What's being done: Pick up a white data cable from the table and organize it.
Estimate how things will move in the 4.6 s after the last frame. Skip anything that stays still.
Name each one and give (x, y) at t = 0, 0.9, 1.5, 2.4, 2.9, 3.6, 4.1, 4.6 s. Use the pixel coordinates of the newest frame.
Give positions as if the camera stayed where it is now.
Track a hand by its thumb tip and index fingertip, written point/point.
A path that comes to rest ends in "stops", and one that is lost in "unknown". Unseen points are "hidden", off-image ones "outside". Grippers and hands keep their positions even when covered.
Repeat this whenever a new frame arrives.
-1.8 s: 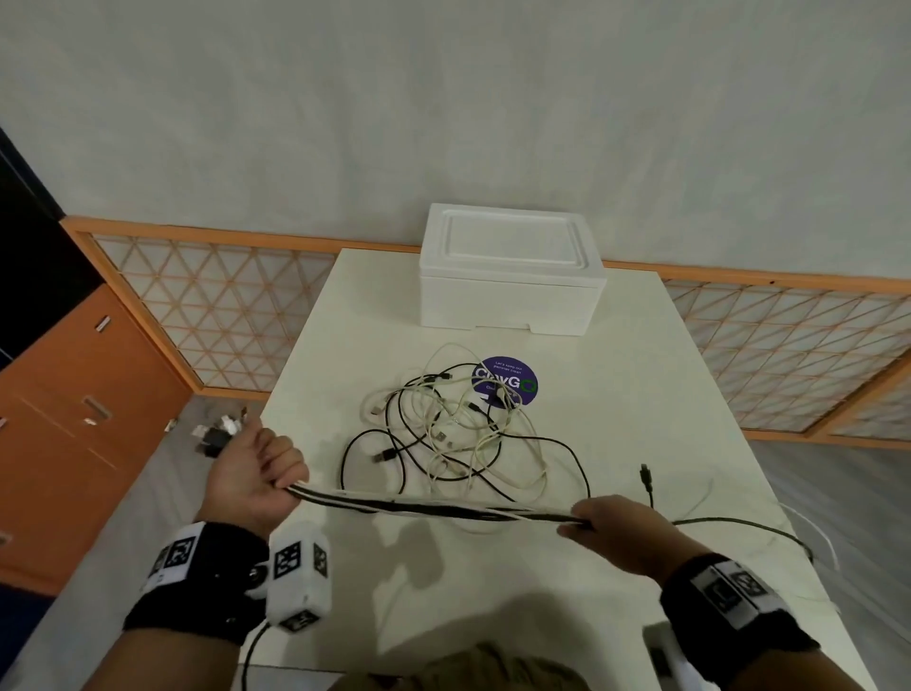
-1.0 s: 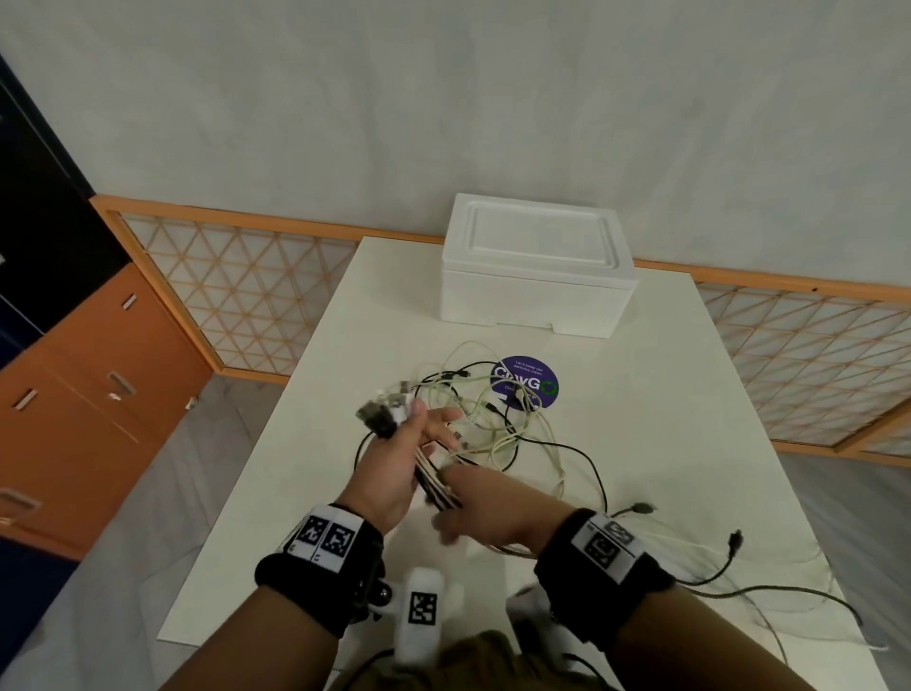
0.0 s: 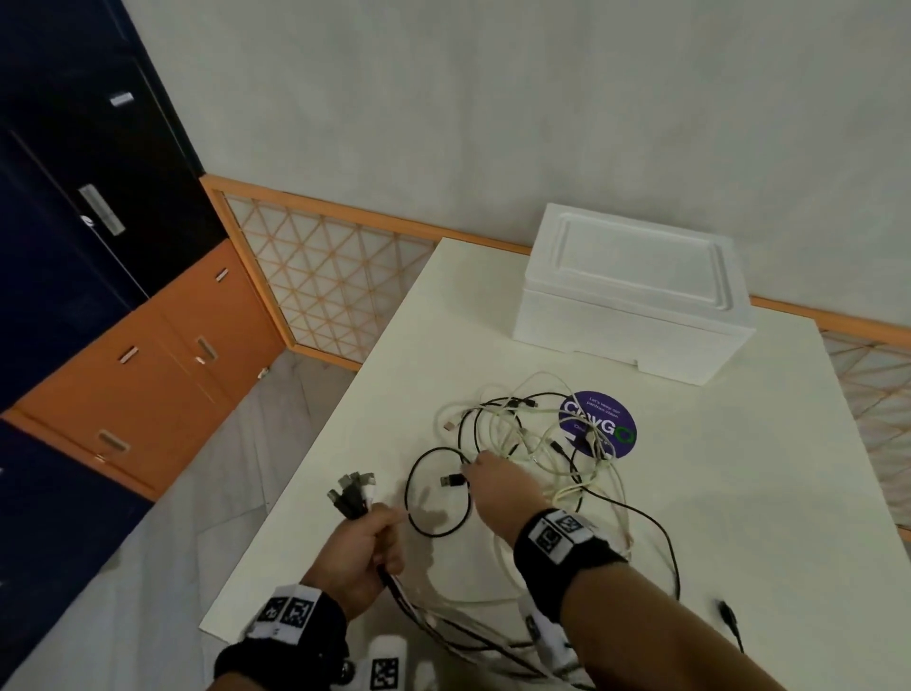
bundle of black and white cables: (434, 627) (498, 625) (499, 513) (489, 597) (487, 612) (523, 629) (556, 571) (569, 545)
black data cable: (441, 477) (499, 449) (516, 510) (466, 487) (651, 397) outside outside hidden
left hand: (401, 517)/(368, 529) (456, 463)/(437, 502) (453, 399)/(464, 429) (464, 439)/(485, 430) (491, 452)/(489, 452) (546, 504)/(534, 503) (561, 448)/(546, 514) (380, 415)/(403, 468)
right hand: (481, 481)/(468, 475) (559, 433)/(553, 440) (523, 489)/(525, 493) (486, 498)/(458, 446) (661, 356)/(650, 366) outside (525, 597)/(555, 500) (732, 626)/(777, 645)

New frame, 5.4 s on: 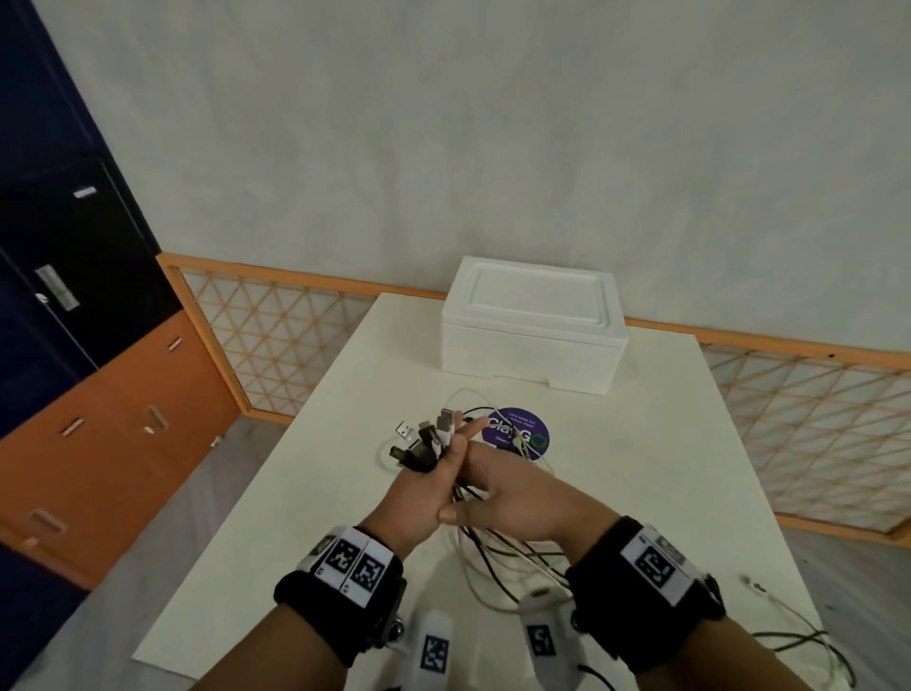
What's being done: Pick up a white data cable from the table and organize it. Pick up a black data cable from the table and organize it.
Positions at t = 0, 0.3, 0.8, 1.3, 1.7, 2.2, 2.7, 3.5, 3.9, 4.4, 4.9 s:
bundle of black and white cables: (473, 534) (442, 459) (446, 477) (466, 480) (446, 493) (464, 496) (452, 498) (451, 503) (472, 468) (473, 519) (483, 562)
left hand: (461, 427)/(489, 418) (455, 453)/(462, 437) (460, 449)/(453, 466) (462, 432)/(459, 465) (448, 430)/(475, 464) (462, 438)/(458, 476) (441, 441)/(428, 468) (413, 445)/(399, 479) (471, 493)/(480, 548) (359, 425)/(368, 455) (284, 471)/(293, 497)
right hand: (434, 527)/(425, 465) (439, 486)/(428, 477) (451, 500)/(455, 489) (466, 493)/(466, 474) (450, 504)/(460, 473) (474, 496)/(468, 493) (460, 496)/(477, 532) (495, 507)/(529, 542) (478, 468)/(505, 501) (559, 577)/(602, 592) (687, 654)/(715, 642)

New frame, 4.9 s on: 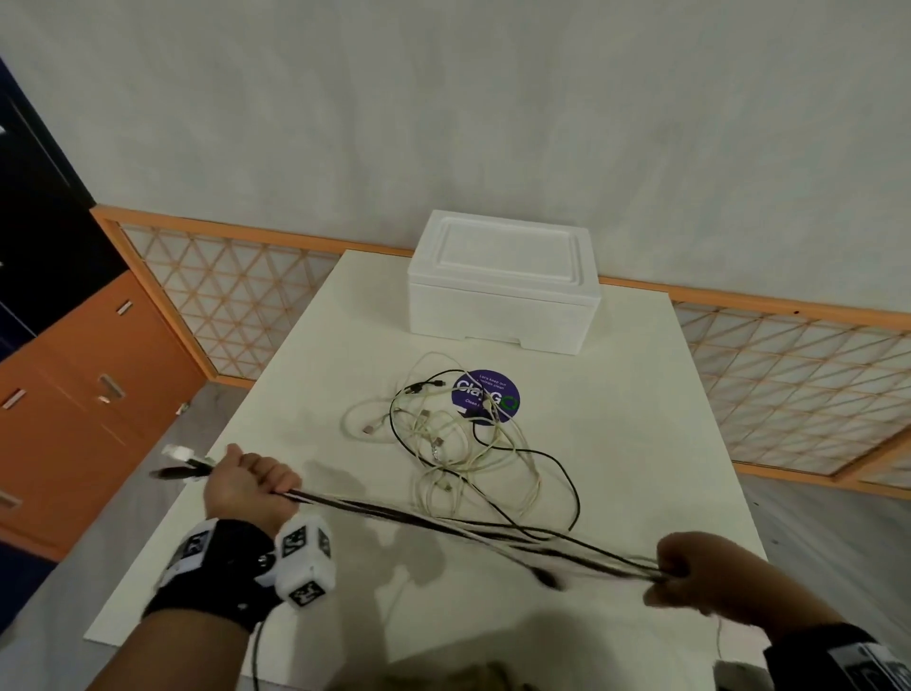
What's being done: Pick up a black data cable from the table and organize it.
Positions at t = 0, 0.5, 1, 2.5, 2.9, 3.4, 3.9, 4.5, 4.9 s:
bundle of black and white cables: (448, 527) (452, 514) (428, 514) (466, 507) (464, 470) (459, 489) (418, 544) (473, 488) (470, 476)
black data cable: (541, 454) (541, 454) (541, 454) (470, 418) (491, 459) (508, 442) (531, 419) (582, 306) (581, 348)
left hand: (238, 442)/(246, 470) (224, 428)/(231, 456) (323, 409)/(327, 449) (441, 391)/(465, 399) (410, 351)/(427, 355) (387, 364)/(378, 389) (301, 410)/(277, 456) (508, 399)/(507, 392) (502, 390)/(497, 391)
right hand: (645, 605)/(673, 593) (663, 553)/(670, 546) (451, 573)/(444, 504) (464, 423)/(465, 429) (535, 523)/(537, 523) (554, 491)/(558, 496) (588, 372)/(598, 369) (555, 271)/(514, 296) (485, 360)/(499, 299)

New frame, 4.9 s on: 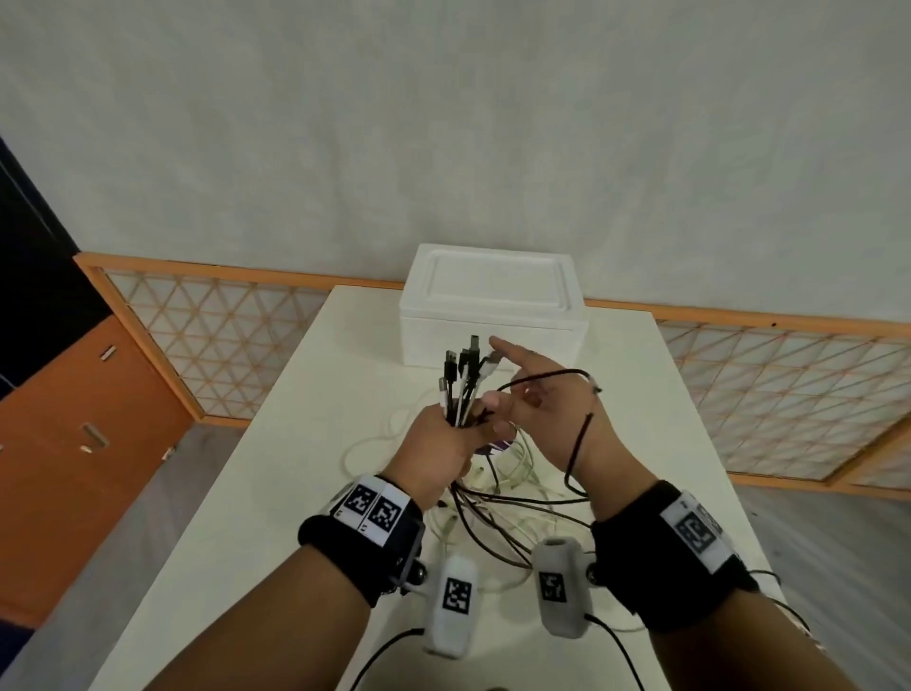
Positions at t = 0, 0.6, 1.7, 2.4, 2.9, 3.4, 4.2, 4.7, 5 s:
bundle of black and white cables: (477, 513) (470, 526) (434, 550) (416, 591) (417, 559) (425, 548) (435, 578) (418, 555) (439, 570)
black data cable: (576, 378) (581, 328) hidden hidden hidden hidden hidden hidden hidden
white data cable: hidden hidden (475, 518) (475, 518) (440, 465) (472, 487) (498, 363) (524, 485) (591, 401)
left hand: (503, 423)/(498, 425) (428, 418)/(431, 415) (276, 454)/(295, 444) (300, 484)/(317, 491) (373, 449)/(389, 446) (318, 415)/(344, 437) (427, 449)/(445, 442) (406, 434)/(396, 460) (337, 441)/(349, 463)
right hand: (485, 395)/(495, 335) (544, 375)/(531, 389) (546, 596)/(583, 599) (464, 522)/(490, 502) (461, 431)/(461, 446) (488, 479)/(486, 482) (432, 315)/(406, 335) (447, 446)/(440, 447) (598, 406)/(604, 427)

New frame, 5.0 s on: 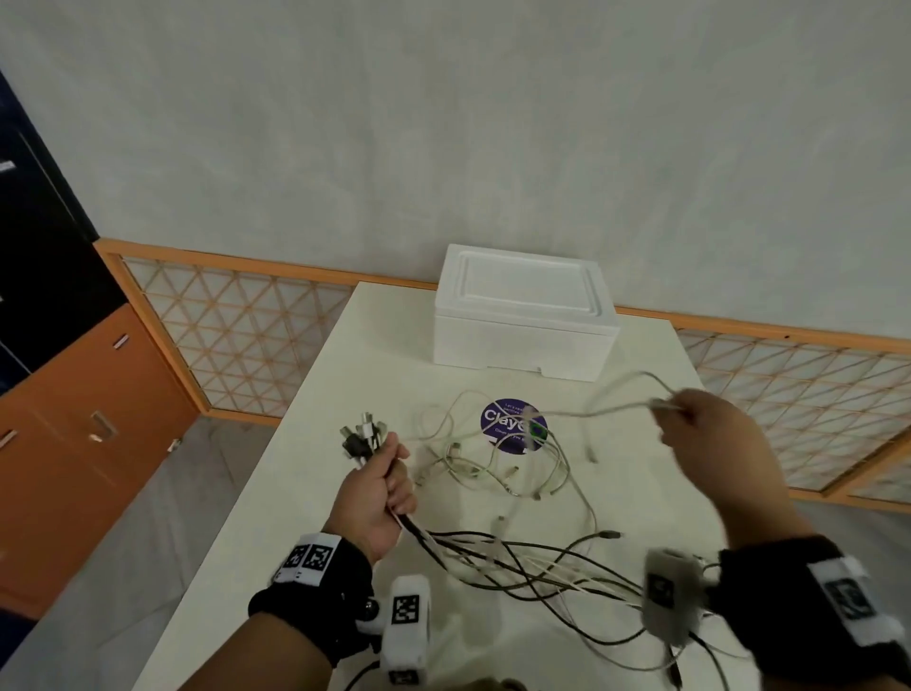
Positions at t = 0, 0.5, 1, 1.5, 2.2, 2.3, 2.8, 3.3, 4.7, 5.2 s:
bundle of black and white cables: (498, 563) (468, 549) (432, 533) (466, 572) (455, 570) (467, 563) (459, 558) (463, 615) (439, 585) (479, 493)
white data cable: (641, 403) (669, 513) (669, 504) (682, 495) (696, 496) (702, 497) hidden hidden hidden hidden
white data cable: (562, 470) (562, 470) (562, 470) (562, 470) (562, 470) (562, 470) (562, 470) (562, 470) (617, 330) (567, 366)
left hand: (394, 434)/(407, 455) (436, 451)/(464, 451) (401, 441)/(435, 432) (429, 441)/(437, 488) (462, 477)/(455, 506) (445, 442)/(437, 483) (266, 467)/(258, 502) (373, 503)/(354, 511) (282, 502)/(252, 521) (451, 388)/(452, 356)
right hand: (656, 407)/(661, 428) (458, 515)/(453, 487) (440, 550)/(441, 538) (463, 488)/(463, 487) (401, 470)/(405, 412) (398, 529)/(422, 428) (635, 575)/(640, 574) (493, 563)/(508, 546) (629, 302)/(624, 312) (509, 335)/(500, 355)

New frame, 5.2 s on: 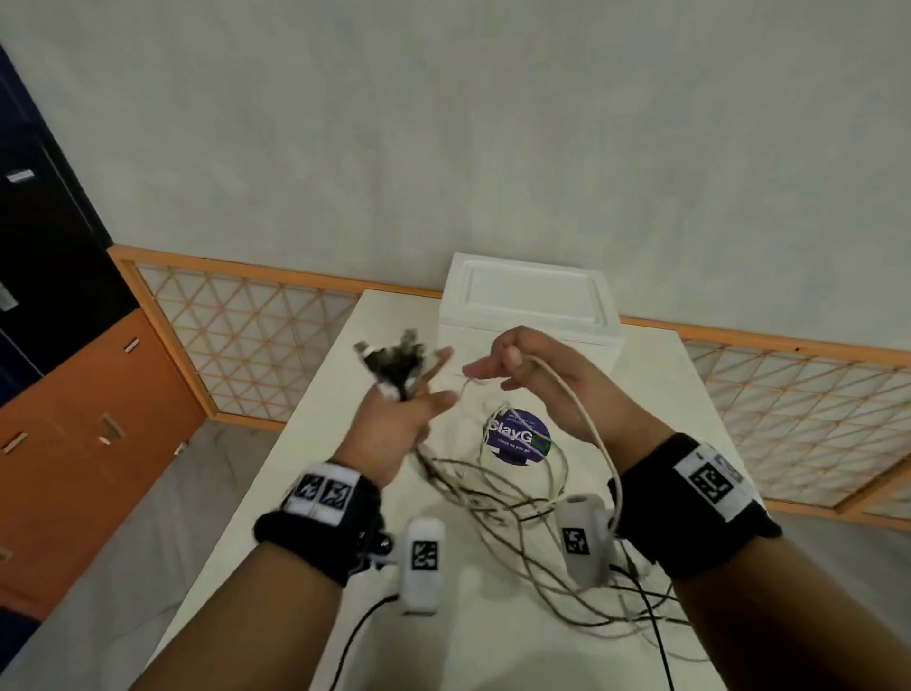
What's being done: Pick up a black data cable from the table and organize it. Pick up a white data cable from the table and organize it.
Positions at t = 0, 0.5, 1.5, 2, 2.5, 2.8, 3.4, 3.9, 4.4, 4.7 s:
bundle of black and white cables: (477, 506) (495, 523) (452, 545) (461, 577) (453, 551) (473, 609) (477, 544) (476, 545) (439, 536) (436, 548)
white data cable: (562, 382) (699, 262) hidden hidden hidden hidden hidden hidden hidden hidden
white data cable: (527, 463) (527, 463) (527, 463) (527, 463) (527, 463) (527, 463) (483, 438) (478, 452) (550, 439) (562, 398)
left hand: (451, 399)/(452, 367) (447, 431)/(443, 432) (395, 423)/(379, 469) (357, 437)/(341, 481) (306, 452)/(302, 485) (349, 496)/(345, 506) (449, 443)/(448, 445) (455, 442)/(459, 447) (274, 425)/(290, 445) (260, 434)/(255, 477)
right hand: (508, 347)/(499, 368) (722, 244)/(687, 226) (454, 505)/(464, 514) (542, 531)/(565, 491) (581, 574)/(580, 571) (547, 588)/(555, 555) (481, 448)/(478, 446) (451, 480)/(444, 469) (586, 440)/(588, 447) (589, 389)/(602, 411)

